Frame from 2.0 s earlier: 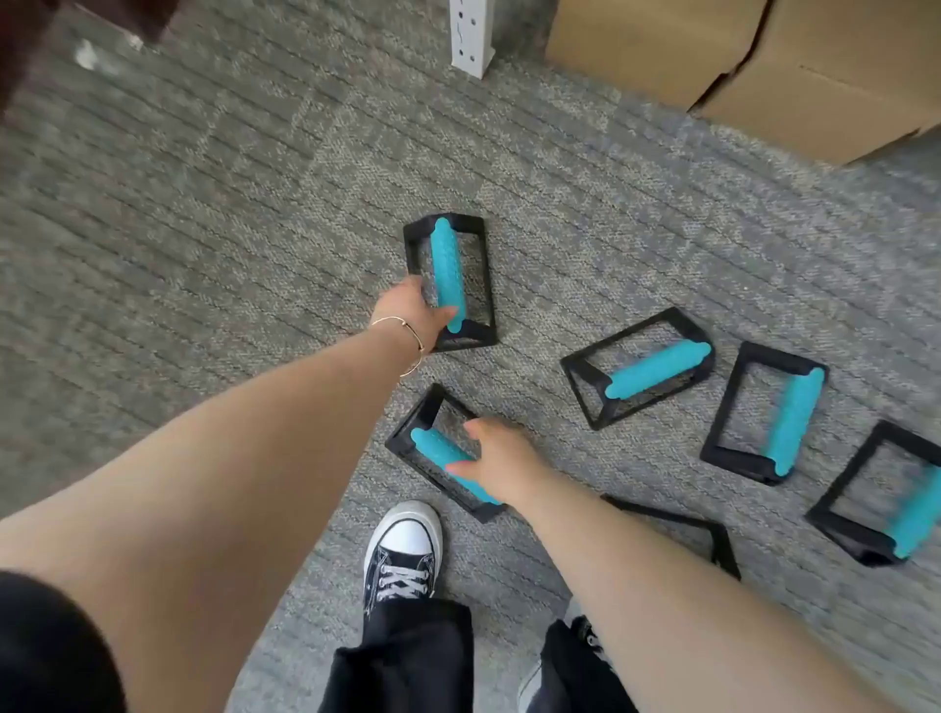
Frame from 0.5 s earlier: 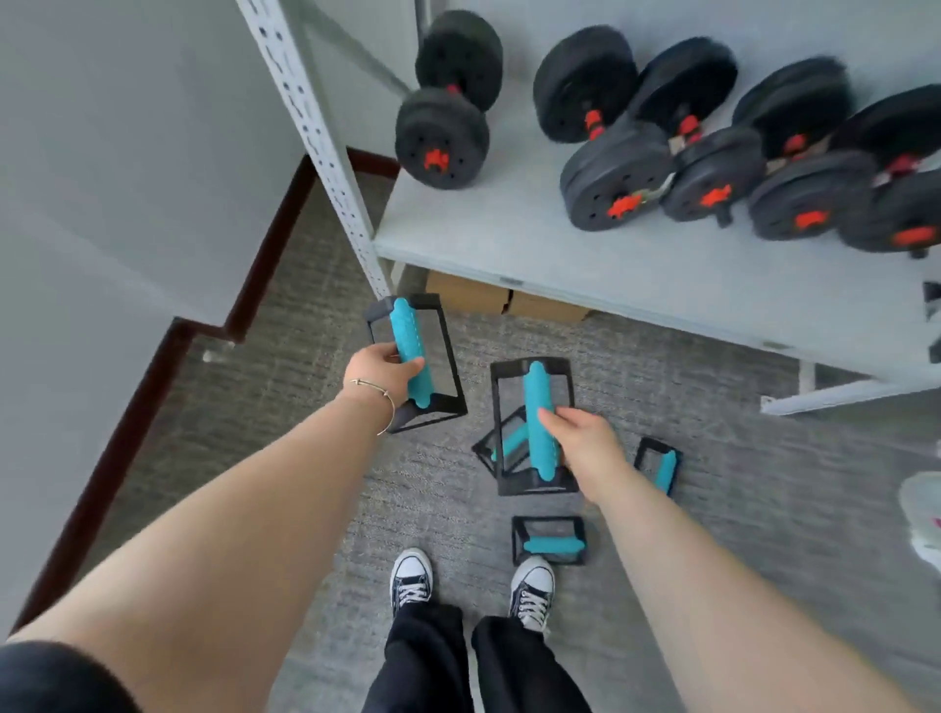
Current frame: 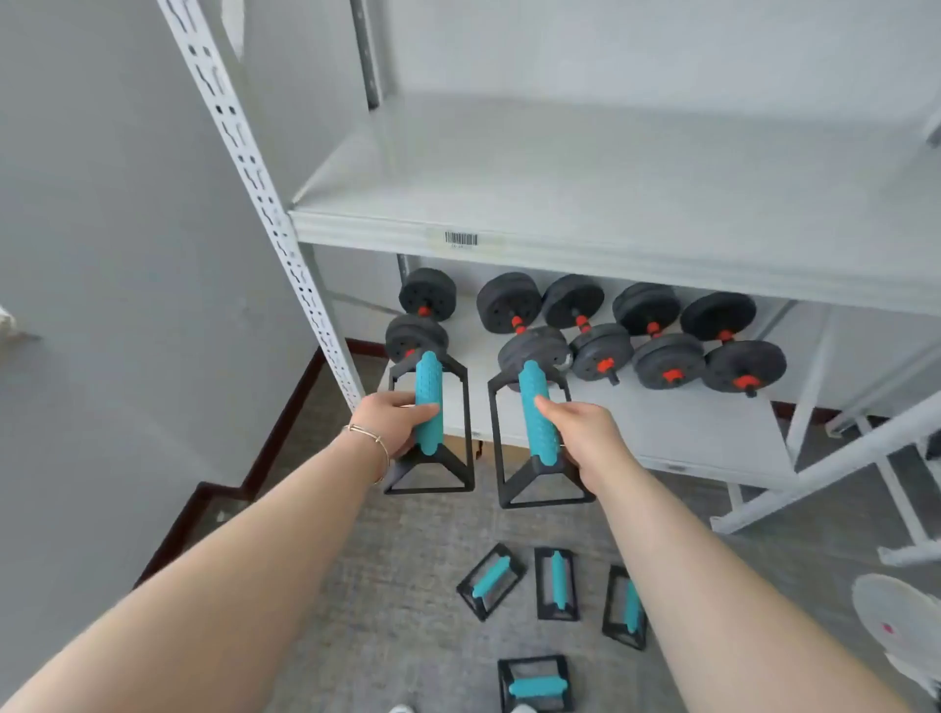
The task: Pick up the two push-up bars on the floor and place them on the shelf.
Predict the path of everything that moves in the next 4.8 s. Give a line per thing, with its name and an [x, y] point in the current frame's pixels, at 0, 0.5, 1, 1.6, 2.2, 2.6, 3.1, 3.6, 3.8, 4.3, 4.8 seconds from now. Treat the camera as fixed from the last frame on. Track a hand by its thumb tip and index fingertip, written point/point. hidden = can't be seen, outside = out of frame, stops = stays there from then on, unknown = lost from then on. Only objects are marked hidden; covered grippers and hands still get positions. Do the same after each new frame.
black push-up bar with teal grip: [429, 419] [433, 233] [399, 102] [418, 110] [423, 125] stops
black push-up bar with teal grip: [538, 429] [583, 250] [527, 128] [500, 129] stops
left hand: [439, 403]/[425, 395] [454, 210]/[435, 208] [408, 78]/[405, 81] [418, 81]/[420, 88] [418, 95]/[417, 103] [452, 121]/[437, 85] [543, 299]/[531, 253] [551, 511]/[547, 475] [534, 543]/[529, 506] [494, 587]/[483, 553] [493, 591]/[482, 568]
right hand: [530, 400]/[536, 413] [581, 197]/[587, 234] [515, 79]/[529, 108] [489, 87]/[501, 109] [497, 95]/[500, 113] [509, 136]/[534, 112] [596, 308]/[622, 275] [620, 560]/[649, 550] [592, 606]/[622, 608] [523, 649]/[550, 668] [524, 652]/[550, 680]

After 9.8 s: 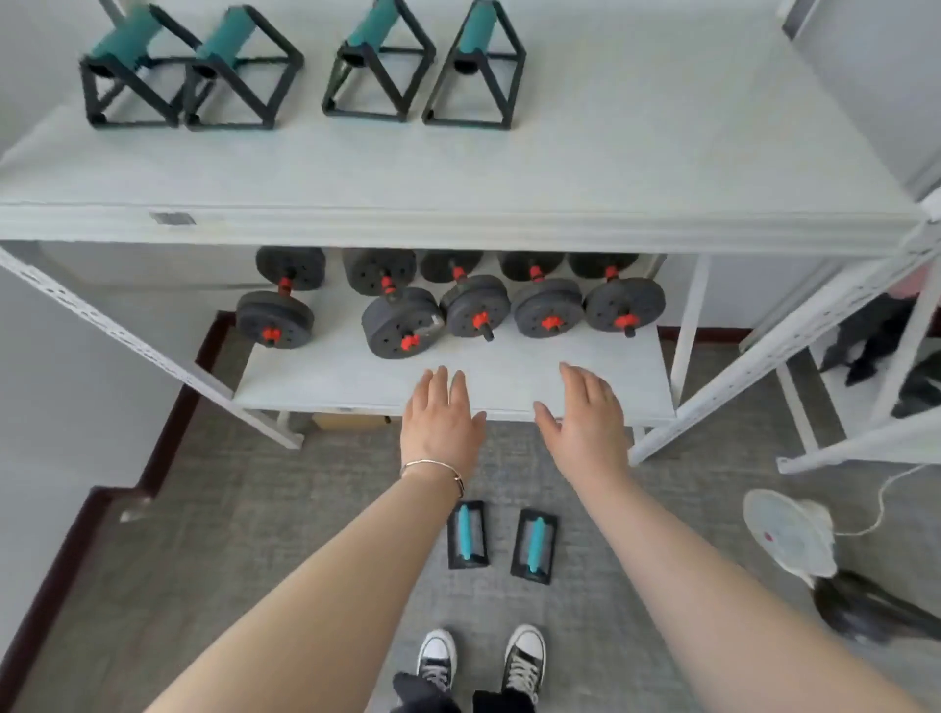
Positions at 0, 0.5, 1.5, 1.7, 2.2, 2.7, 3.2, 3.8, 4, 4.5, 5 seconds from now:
black push-up bar with teal grip: [468, 534] [468, 534] [466, 532] [468, 540] [459, 540] [470, 455] [493, 312] [602, 109] [605, 104] [598, 105] [624, 90]
black push-up bar with teal grip: [535, 545] [535, 545] [532, 540] [529, 545] [533, 561] [568, 487] [673, 355] [787, 73] [775, 49] [745, 54] [746, 60]
left hand: [480, 408]/[454, 366] [478, 511]/[460, 485] [472, 545]/[458, 528] [474, 554]/[460, 532] [466, 563]/[449, 526] [472, 505]/[452, 443] [500, 344]/[464, 289] [659, 55]/[611, 26] [665, 41]/[618, 20] [651, 25]/[615, 14] [532, 7]/outside
right hand: [539, 406]/[565, 373] [524, 515]/[546, 499] [526, 547]/[540, 546] [523, 551]/[536, 550] [523, 568]/[541, 565] [554, 486]/[579, 477] [663, 332]/[685, 330] [785, 29]/[800, 39] [772, 14]/[784, 22] [743, 32]/[756, 47] [608, 7]/outside

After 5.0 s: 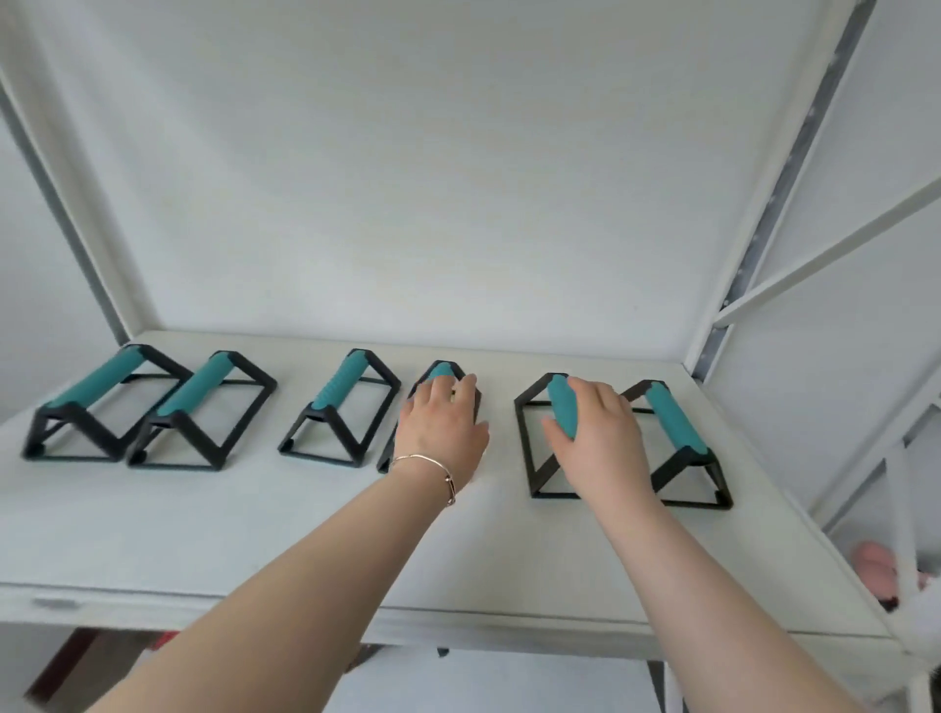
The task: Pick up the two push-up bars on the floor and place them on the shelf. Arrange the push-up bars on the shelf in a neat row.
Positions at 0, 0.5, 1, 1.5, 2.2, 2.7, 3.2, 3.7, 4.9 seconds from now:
black push-up bar with teal grip: [103, 398] [103, 398] [103, 398] [140, 388] [156, 368] [160, 361] [190, 349] [199, 343] [199, 342]
black push-up bar with teal grip: [201, 406] [201, 406] [201, 406] [207, 403] [252, 365] [269, 360] [288, 346] [296, 343] [296, 344]
left hand: [481, 414]/[465, 372] [177, 456]/[161, 416] [112, 403]/[95, 373] [119, 381]/[107, 354] [118, 357]/[136, 322] [148, 340]/[143, 341] [179, 332]/[194, 316] [191, 327]/[207, 311] [193, 326]/[209, 311]
right hand: [547, 421]/[570, 386] [290, 455]/[329, 419] [192, 387]/[231, 356] [173, 389]/[216, 354] [251, 352]/[245, 332] [254, 344]/[269, 335] [274, 331]/[280, 325] [283, 329]/[289, 316] [283, 329]/[290, 315]

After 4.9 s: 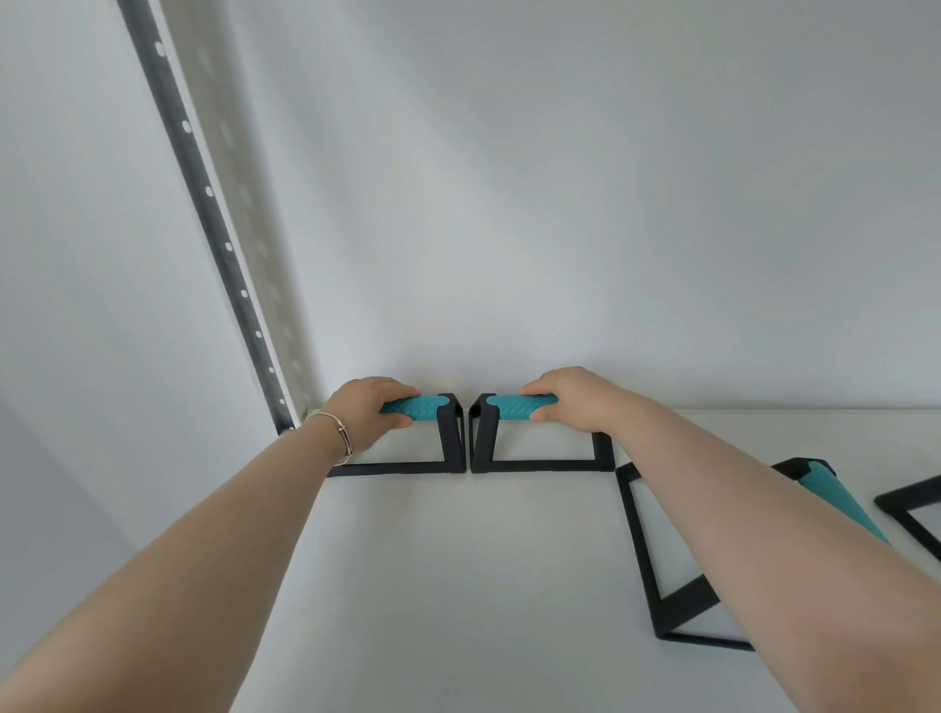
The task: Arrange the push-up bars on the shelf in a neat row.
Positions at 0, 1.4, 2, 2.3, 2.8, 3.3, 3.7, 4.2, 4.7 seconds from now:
black push-up bar with teal grip: [682, 559] [682, 559] [682, 559] [682, 559] [687, 533] [555, 565] [411, 554] [382, 510] [388, 495]
black push-up bar with teal grip: [831, 497] [831, 497] [831, 497] [831, 497] [836, 550] [775, 561] [664, 555] [583, 521] [564, 515]
left hand: [406, 415]/[416, 389] [409, 413]/[415, 389] [511, 446]/[476, 396] [687, 477]/[629, 423] [741, 526]/[695, 492] [608, 579]/[608, 524] [433, 573]/[464, 527] [375, 523]/[408, 488] [374, 507]/[406, 478]
right hand: [534, 412]/[523, 387] [537, 411]/[527, 393] [613, 436]/[643, 395] [794, 486]/[842, 450] [829, 522]/[860, 515] [777, 554]/[748, 508] [660, 553]/[631, 502] [579, 515]/[554, 471] [557, 510]/[533, 466]

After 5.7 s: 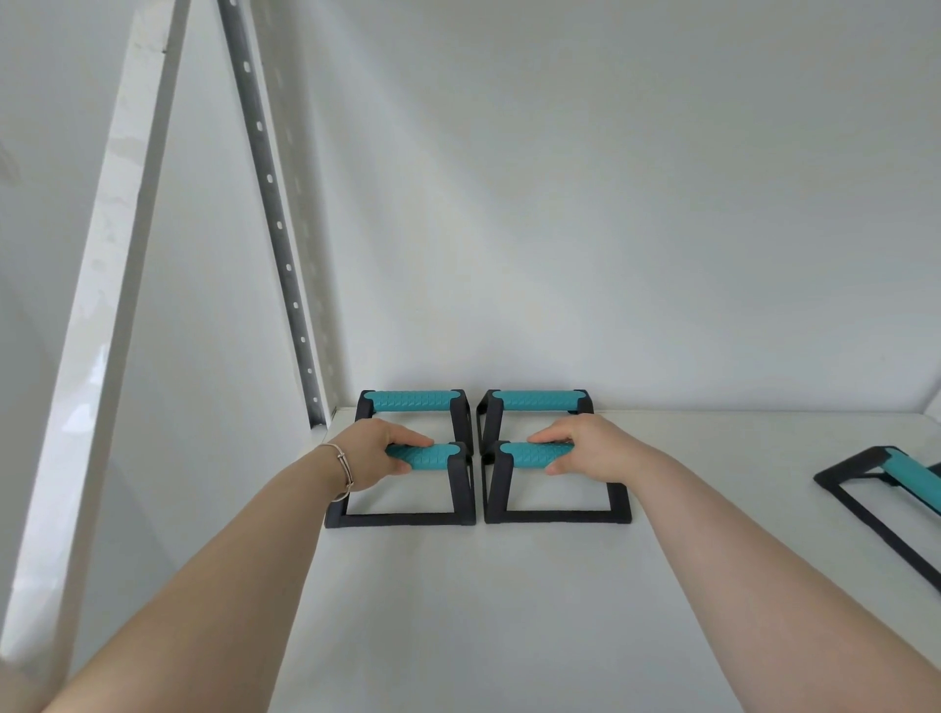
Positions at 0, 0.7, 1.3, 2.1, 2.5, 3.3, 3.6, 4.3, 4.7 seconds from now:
black push-up bar with teal grip: [404, 479] [405, 479] [409, 476] [385, 466] stops
black push-up bar with teal grip: [891, 503] [891, 503] [891, 503] [891, 503] [891, 503] [856, 491] [766, 488] [548, 572] [465, 576]
black push-up bar with teal grip: outside outside outside outside outside outside [915, 482] [732, 566] [664, 573]
left hand: [405, 463]/[429, 442] [406, 463]/[430, 442] [414, 456]/[433, 430] [753, 459]/[710, 421] [930, 466]/[874, 429] [928, 473]/[886, 465] [837, 479]/[804, 451] [588, 573]/[591, 522] [488, 575]/[504, 527]
right hand: [550, 469]/[531, 438] [550, 469]/[531, 438] [546, 463]/[536, 428] [823, 476]/[855, 445] outside outside [939, 470]/[918, 446] [731, 563]/[700, 522] [663, 575]/[634, 529]

